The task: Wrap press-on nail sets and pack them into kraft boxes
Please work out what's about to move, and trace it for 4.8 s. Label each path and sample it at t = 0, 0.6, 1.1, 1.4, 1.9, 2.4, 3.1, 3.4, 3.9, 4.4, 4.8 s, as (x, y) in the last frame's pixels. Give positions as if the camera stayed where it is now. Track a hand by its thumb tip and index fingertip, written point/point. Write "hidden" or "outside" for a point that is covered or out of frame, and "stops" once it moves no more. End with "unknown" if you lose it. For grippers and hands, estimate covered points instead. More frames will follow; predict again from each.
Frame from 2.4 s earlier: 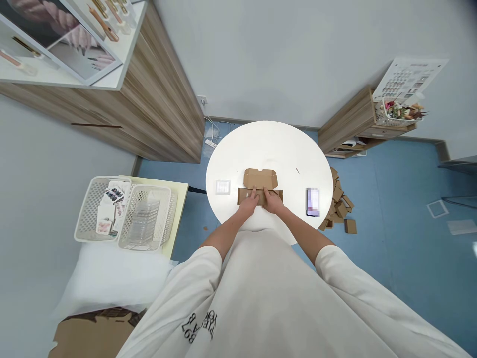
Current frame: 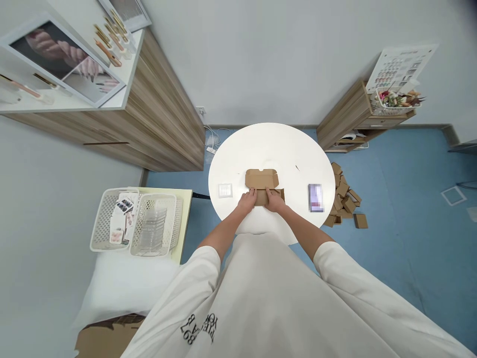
white wrapped press-on nail set: (225, 190) (225, 190) (225, 190) (225, 190) (225, 190) (225, 190) (225, 190) (225, 190) (225, 190) (226, 189) (258, 196)
left hand: (252, 206)/(258, 191) (252, 207)/(259, 192) (251, 207)/(259, 193) (251, 208)/(259, 192) (253, 208)/(259, 192) (252, 207)/(259, 192) (252, 208)/(259, 194) (253, 208)/(258, 194) (222, 191)/(216, 187) (226, 191)/(220, 188) (253, 198)/(250, 192)
right hand: (265, 206)/(267, 187) (284, 203)/(288, 191) (277, 199)/(281, 194) (282, 200)/(283, 198) (270, 202)/(271, 198) (267, 204)/(271, 201) (270, 207)/(268, 190) stops

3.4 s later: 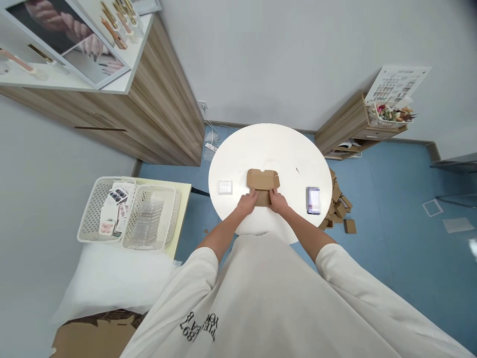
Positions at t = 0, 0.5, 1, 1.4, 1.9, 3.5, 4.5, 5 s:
kraft cardboard mailer box: (263, 188) (261, 188) (261, 188) (263, 188) (264, 187) (265, 190) (263, 202) (262, 199)
white wrapped press-on nail set: (226, 187) (225, 186) (227, 186) (259, 195) (263, 197) (265, 199) hidden hidden
left hand: (253, 206)/(259, 193) (223, 187)/(217, 184) (227, 188)/(221, 184) (254, 197)/(251, 190) (259, 198)/(257, 193) (251, 179)/(251, 179) (252, 205)/(251, 203) (252, 210)/(250, 194)
right hand: (270, 205)/(269, 190) (270, 205)/(269, 191) (270, 205)/(269, 192) (270, 204)/(269, 192) (270, 205)/(270, 192) (282, 181)/(278, 181) (277, 207)/(275, 206) (276, 207)/(275, 198)

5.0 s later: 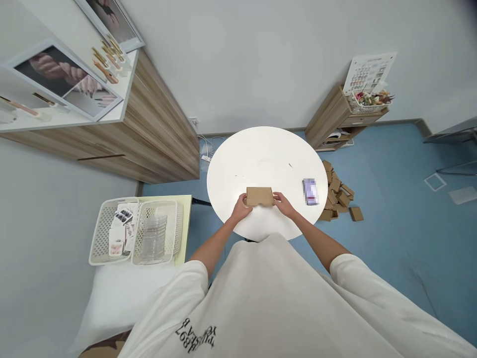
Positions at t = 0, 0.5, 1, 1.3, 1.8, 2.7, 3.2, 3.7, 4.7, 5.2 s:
kraft cardboard mailer box: (259, 197) (261, 191) (261, 191) (261, 193) (261, 192) (261, 194) (259, 203) (259, 203) (292, 192) (350, 195)
left hand: (251, 209)/(247, 194) (251, 191)/(249, 188) (250, 191)/(250, 187) (250, 192)/(252, 187) (250, 194)/(252, 188) (248, 200)/(250, 189) (246, 215)/(249, 208) (249, 212)/(247, 202) (284, 203)/(282, 192) (339, 202)/(338, 192)
right hand: (274, 203)/(272, 194) (274, 192)/(273, 186) (274, 192)/(272, 185) (273, 192)/(271, 186) (274, 195)/(272, 185) (272, 195)/(272, 190) (273, 210)/(271, 205) (272, 209)/(273, 202) (304, 201)/(304, 194) (362, 206)/(360, 200)

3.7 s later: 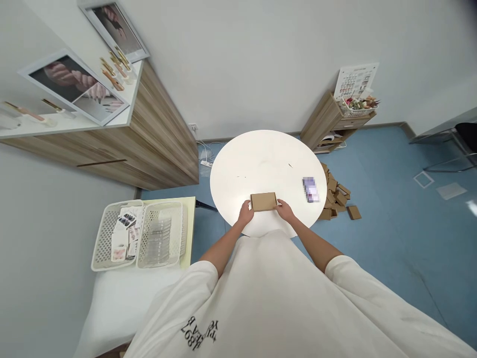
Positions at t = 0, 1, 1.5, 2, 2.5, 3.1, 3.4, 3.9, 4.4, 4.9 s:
kraft cardboard mailer box: (263, 201) (294, 189) (348, 189) (374, 192) hidden hidden hidden hidden hidden hidden
left hand: (254, 210)/(251, 201) (288, 199)/(285, 189) (339, 196)/(338, 187) (362, 199)/(359, 187) (356, 202)/(356, 192) (324, 202)/(320, 191) (293, 211)/(289, 199) (252, 224)/(248, 213) (239, 232)/(234, 222) (229, 241)/(224, 233)
right hand: (276, 206)/(276, 199) (307, 197)/(306, 191) (361, 199)/(358, 194) unknown

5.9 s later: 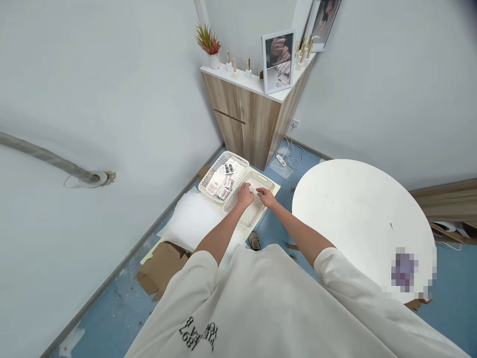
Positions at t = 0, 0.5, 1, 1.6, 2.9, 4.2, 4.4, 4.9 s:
clear hinged plastic case: (253, 190) (253, 187) (258, 184) (308, 202) (338, 238) stops
left hand: (250, 194)/(252, 186) (252, 192)/(251, 184) (252, 183)/(254, 179) (305, 207)/(307, 203) (341, 243)/(342, 233) (344, 241)/(342, 238) stops
right hand: (258, 195)/(255, 190) (256, 193)/(255, 186) (261, 187)/(259, 183) (317, 211)/(317, 209) (349, 254)/(343, 246) (356, 249)/(350, 246) stops

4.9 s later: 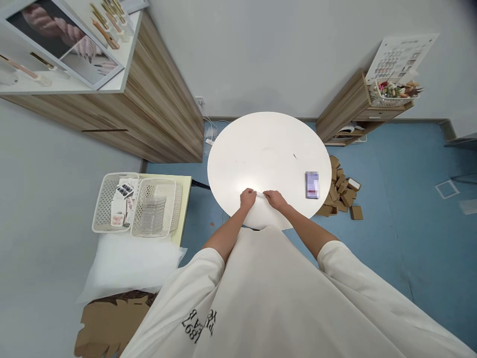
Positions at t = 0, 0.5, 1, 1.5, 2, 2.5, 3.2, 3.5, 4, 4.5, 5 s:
clear hinged plastic case: (259, 194) (259, 193) (258, 194) (259, 193) (262, 187) (263, 183) stops
left hand: (255, 192)/(254, 192) (255, 192)/(255, 191) (253, 198)/(251, 191) (252, 204)/(251, 197) (259, 202)/(259, 193) (257, 201)/(256, 193) (214, 203)/(213, 197) (178, 206)/(179, 199) (123, 204)/(123, 199) (121, 194)/(113, 192) (121, 194)/(109, 191)
right hand: (265, 196)/(262, 198) (266, 198)/(262, 197) (266, 195)/(263, 194) (268, 194)/(266, 188) (267, 201)/(266, 194) (272, 198)/(270, 192) (229, 195)/(224, 192) (192, 200)/(187, 198) (141, 200)/(136, 199) (127, 194)/(124, 193) (132, 192)/(129, 191)

